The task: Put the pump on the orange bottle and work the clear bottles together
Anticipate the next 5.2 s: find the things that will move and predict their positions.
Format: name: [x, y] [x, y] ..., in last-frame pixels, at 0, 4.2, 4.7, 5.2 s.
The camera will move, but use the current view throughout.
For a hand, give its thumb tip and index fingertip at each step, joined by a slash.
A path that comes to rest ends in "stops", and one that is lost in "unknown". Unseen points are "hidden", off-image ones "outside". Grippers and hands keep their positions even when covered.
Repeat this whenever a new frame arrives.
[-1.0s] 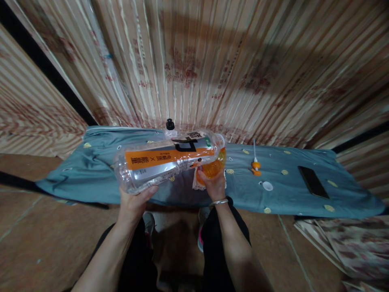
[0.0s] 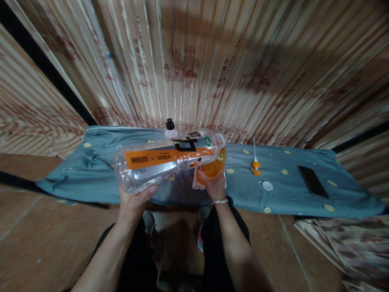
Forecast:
left hand: [157, 184]/[148, 169] [159, 184]/[153, 176] [161, 184]/[153, 167] [163, 186]/[153, 165]
right hand: [200, 170]/[214, 163] [199, 170]/[217, 161] [198, 170]/[223, 159] [198, 169]/[222, 157]

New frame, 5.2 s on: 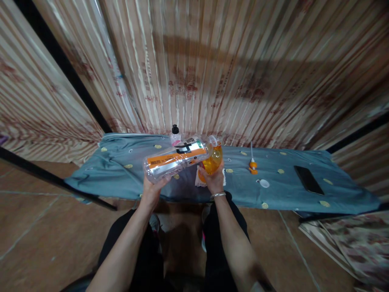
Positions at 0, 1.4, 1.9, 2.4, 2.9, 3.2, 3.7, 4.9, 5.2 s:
large clear bottle with orange label: [178, 158] [183, 162] [186, 161] [189, 159] [194, 159] [195, 162] [191, 158] [179, 161] [178, 160]
left hand: [170, 176]/[162, 161] [166, 172]/[171, 168] [181, 177]/[179, 167] [189, 184]/[177, 170] [197, 184]/[186, 169] [196, 183]/[186, 168] [191, 179]/[183, 167] [179, 180]/[174, 178] [203, 190]/[198, 171]
right hand: [199, 167]/[220, 157] [202, 166]/[217, 159] [203, 165]/[215, 161] [202, 166]/[214, 162] [202, 167]/[214, 161] [202, 167]/[214, 161] [200, 168]/[214, 162] [201, 168]/[216, 159] [202, 169]/[212, 161]

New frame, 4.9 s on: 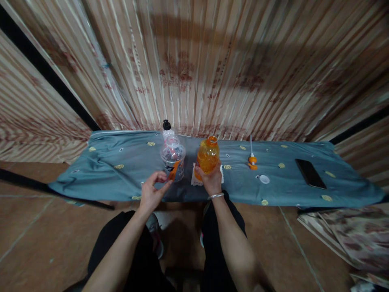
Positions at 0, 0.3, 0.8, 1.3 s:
left hand: [173, 181]/[168, 178] [199, 190]/[193, 170] [211, 171]/[202, 149] [213, 173]/[197, 150]
right hand: [196, 166]/[213, 156] [198, 167]/[209, 158] [200, 170]/[206, 157] [246, 159]/[253, 158]

